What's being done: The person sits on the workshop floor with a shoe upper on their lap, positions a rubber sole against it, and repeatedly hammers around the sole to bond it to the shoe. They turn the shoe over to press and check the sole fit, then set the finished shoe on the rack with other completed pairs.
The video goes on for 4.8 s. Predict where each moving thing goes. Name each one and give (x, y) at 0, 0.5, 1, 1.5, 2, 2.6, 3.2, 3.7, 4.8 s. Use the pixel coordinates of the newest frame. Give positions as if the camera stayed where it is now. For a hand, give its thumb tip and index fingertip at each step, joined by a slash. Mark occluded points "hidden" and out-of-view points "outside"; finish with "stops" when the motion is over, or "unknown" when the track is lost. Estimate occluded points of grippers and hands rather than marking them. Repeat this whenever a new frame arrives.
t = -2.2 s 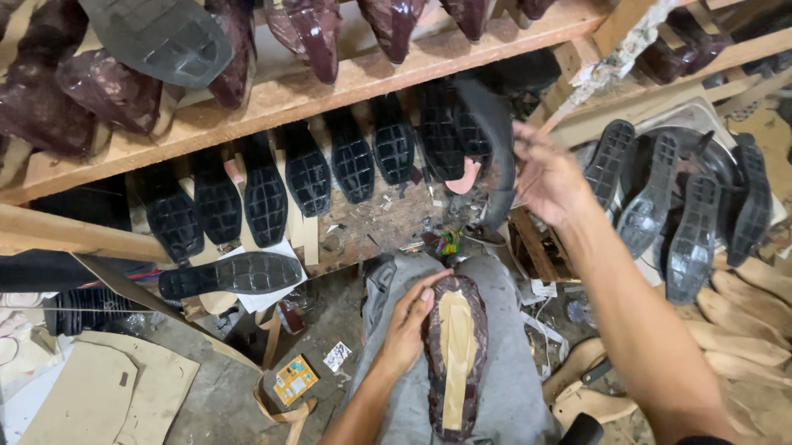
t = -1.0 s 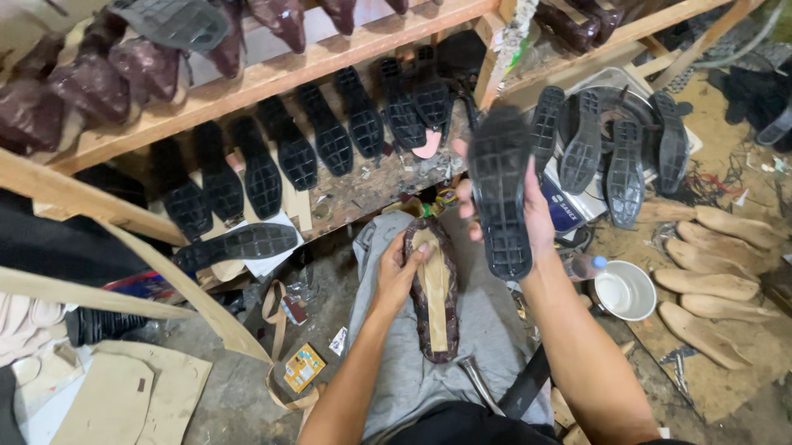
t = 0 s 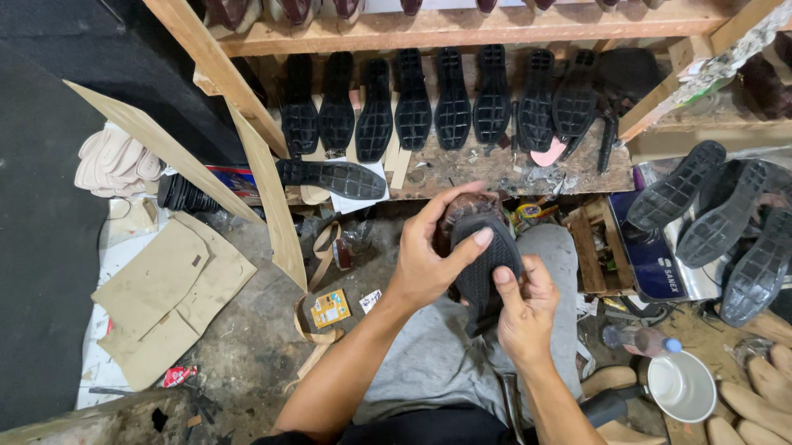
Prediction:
black rubber sole: (485, 269) (486, 266) (485, 265) (469, 260) (435, 253) (446, 230) (441, 226) (432, 235) (519, 363)
brown buckled shoe upper on a last: (464, 241) (465, 241) (466, 242) (463, 239) (447, 237) (440, 235) (435, 233) (439, 227) (514, 327)
left hand: (484, 235)/(481, 186) (486, 228)/(485, 188) (485, 225)/(487, 193) (463, 209)/(471, 190) (400, 180)/(413, 168) (408, 159)/(419, 152) (433, 194)/(423, 173) (420, 206)/(411, 185) (465, 397)/(457, 357)
right hand: (502, 271)/(500, 267) (502, 266)/(501, 265) (500, 264)/(498, 263) (482, 259)/(480, 258) (451, 277)/(463, 302) (460, 239)/(471, 267) (456, 238)/(467, 265) (448, 244)/(465, 272) (543, 348)/(621, 303)

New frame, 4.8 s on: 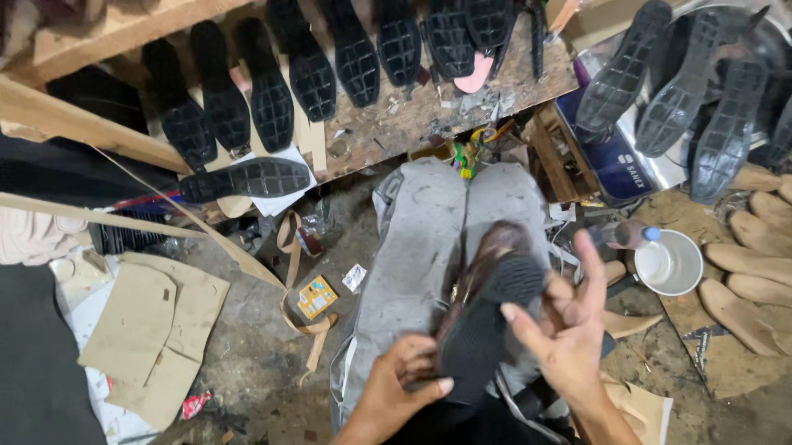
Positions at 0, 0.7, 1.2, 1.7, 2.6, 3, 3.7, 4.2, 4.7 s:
black rubber sole: (489, 328) (475, 319) (474, 300) (471, 311) (482, 286) (446, 293) (433, 271) (434, 266) (432, 259)
brown buckled shoe upper on a last: (476, 290) (472, 286) (472, 276) (471, 293) (467, 255) (452, 255) (441, 245) (429, 239) (427, 234)
left hand: (446, 372)/(431, 333) (464, 306)/(452, 275) (462, 295)/(447, 272) (470, 294)/(451, 234) (486, 306)/(478, 243) (463, 303)/(458, 254) (429, 284)/(414, 243) (416, 269)/(398, 232) (415, 256)/(393, 229)
right hand: (506, 310)/(577, 237) (486, 314)/(507, 271) (480, 304)/(500, 256) (484, 313)/(511, 199) (484, 298)/(503, 268) (462, 295)/(477, 267) (440, 280)/(451, 268) (442, 273)/(454, 241) (435, 259)/(448, 241)

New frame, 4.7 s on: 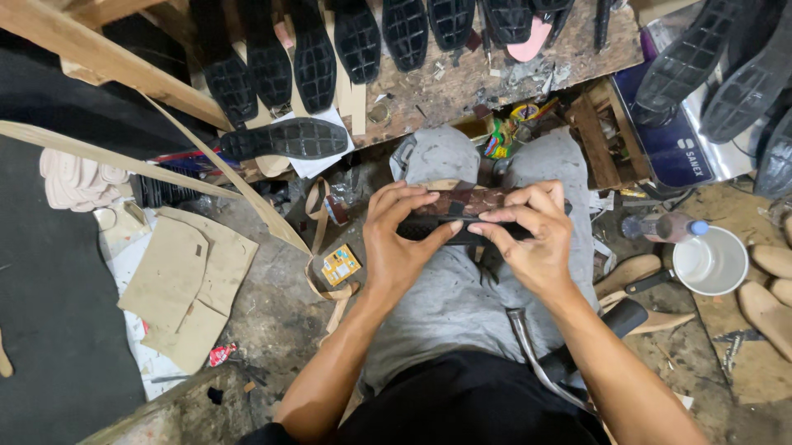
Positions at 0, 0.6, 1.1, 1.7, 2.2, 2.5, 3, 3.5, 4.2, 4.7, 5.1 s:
black rubber sole: (470, 231) (488, 233) (506, 228) (517, 235) (511, 235) (509, 232) (516, 213) (492, 233) (501, 238) (469, 237) (478, 234)
brown buckled shoe upper on a last: (468, 205) (489, 206) (486, 209) (492, 214) (491, 216) (492, 212) (504, 199) (493, 207) (498, 213) (480, 206) (489, 205)
left hand: (453, 227)/(434, 198) (481, 241)/(478, 197) (505, 233)/(508, 196) (544, 238)/(554, 199) (550, 234)/(555, 201) (560, 228)/(562, 196) (568, 208)/(568, 169) (489, 252)/(478, 194) (479, 260)/(481, 220) (461, 254)/(458, 206) (471, 247)/(469, 207)
right hand: (473, 232)/(489, 215) (517, 238)/(525, 225) (527, 236)/(537, 215) (557, 238)/(564, 226) (564, 233)/(578, 217) (566, 229)/(580, 193) (572, 205)/(583, 158) (501, 240)/(532, 204) (493, 243)/(535, 202) (479, 242)/(492, 225) (484, 243)/(498, 226)

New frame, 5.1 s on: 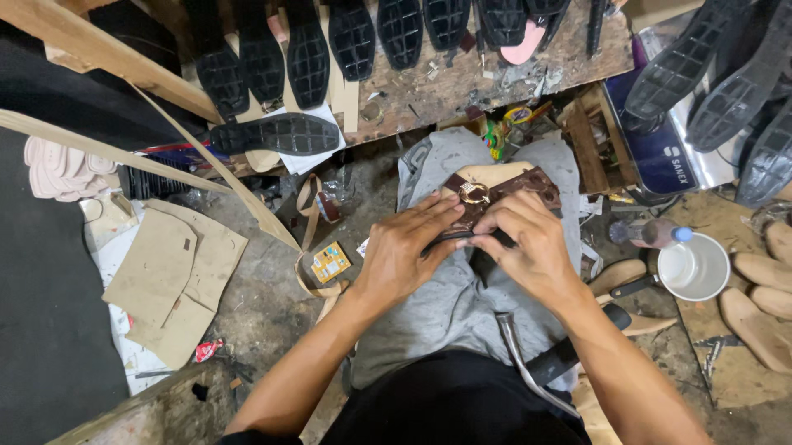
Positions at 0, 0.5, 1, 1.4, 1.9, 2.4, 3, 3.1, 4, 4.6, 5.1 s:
black rubber sole: (465, 235) (483, 224) (488, 225) (493, 213) (490, 206) (484, 214) (477, 206) (483, 214) (469, 231) (425, 197) (450, 217)
brown buckled shoe upper on a last: (476, 206) (478, 200) (470, 201) (474, 194) (477, 188) (472, 193) (473, 186) (477, 190) (471, 207) (413, 210) (434, 230)
left hand: (458, 247)/(456, 207) (464, 239)/(476, 214) (490, 237)/(485, 218) (494, 222)/(483, 208) (495, 213)/(485, 194) (462, 225)/(452, 214) (466, 212)/(459, 176) (470, 219)/(464, 178) (436, 238)/(428, 173) (439, 238)/(402, 172) (417, 214)/(413, 150)
right hand: (471, 244)/(486, 227) (522, 239)/(526, 217) (532, 238)/(530, 225) (530, 221)/(535, 177) (515, 211)/(520, 174) (480, 232)/(484, 184) (491, 219)/(500, 167) (506, 226)/(514, 172) (506, 256)/(487, 178) (448, 291)/(455, 230) (485, 318)/(457, 261)

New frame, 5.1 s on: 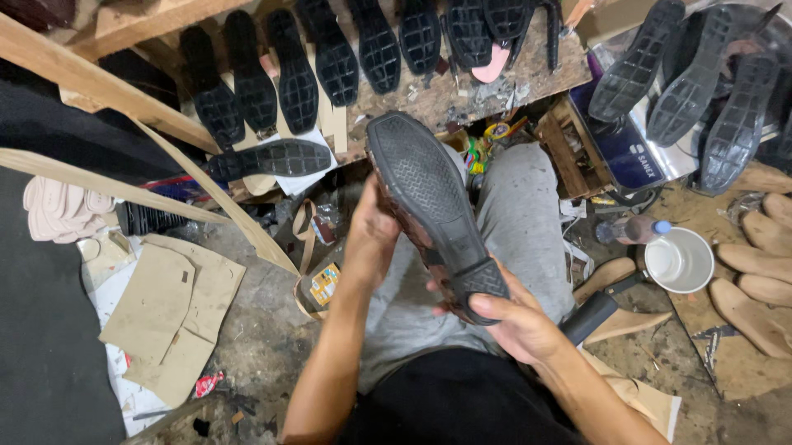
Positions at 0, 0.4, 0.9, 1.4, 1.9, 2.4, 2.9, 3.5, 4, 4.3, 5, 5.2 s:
black rubber sole: (437, 215) (459, 237) (486, 297) (483, 289) (488, 268) (488, 252) (489, 238) (489, 239) (506, 272) (500, 237) (545, 237) (546, 239)
brown buckled shoe upper on a last: (423, 229) (432, 251) (462, 301) (456, 297) (463, 281) (463, 270) (466, 263) (465, 266) (477, 294) (466, 262) (492, 216) (491, 218)
black-handled cobbler's hammer: (577, 326) (551, 350) (586, 358) (532, 304) (537, 258) (542, 250) (536, 232) (526, 214) (529, 166) (561, 222) (640, 337) (625, 314)
left hand: (406, 213)/(399, 159) (413, 181)/(419, 138) (479, 231)/(482, 212) (469, 196)/(493, 219) (471, 183)/(497, 219) (470, 181)/(497, 216) (470, 181)/(497, 215) (470, 178)/(496, 215) (482, 195)/(503, 223) (488, 153)/(514, 186) (549, 162)/(564, 207) (553, 170)/(561, 215)
right hand: (477, 306)/(448, 259) (558, 364)/(529, 338) (554, 349)/(577, 340) (520, 281)/(516, 267) (516, 253)/(511, 246) (524, 244)/(523, 243) (522, 231)/(523, 224) (513, 205)/(512, 199) (499, 203)/(487, 193) (562, 206)/(553, 185) (597, 318)/(606, 292) (596, 301)/(601, 274)

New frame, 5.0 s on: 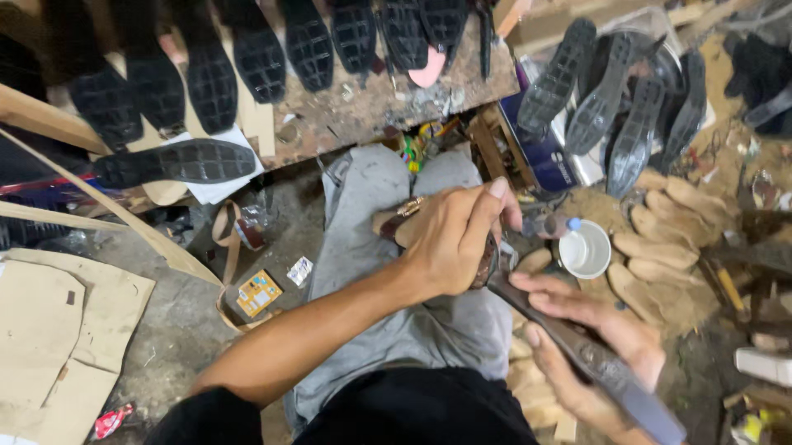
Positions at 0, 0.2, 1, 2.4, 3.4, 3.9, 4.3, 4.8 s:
black rubber sole: (491, 260) (493, 263) (486, 296) (451, 269) (452, 278) (451, 286) (455, 290) (449, 277)
brown buckled shoe upper on a last: (439, 237) (438, 241) (432, 251) (421, 267) (422, 275) (422, 281) (424, 287) (420, 275)
black-handled cobbler's hammer: (579, 356) (568, 338) (585, 348) (551, 405) (530, 343) (527, 324) (524, 293) (523, 246)
left hand: (496, 186)/(506, 227) (499, 195)/(505, 236) (502, 236)/(500, 265) (437, 281)/(426, 271) (441, 298)/(427, 288) (441, 310)/(427, 298) (443, 316)/(428, 305) (437, 305)/(436, 287)
right hand: (538, 333)/(545, 309) (539, 320)/(542, 293) (550, 328)/(543, 304) (509, 373)/(506, 355) (508, 316)/(499, 308) (493, 295)/(488, 286) (485, 274)/(480, 268) (475, 256)/(468, 247)

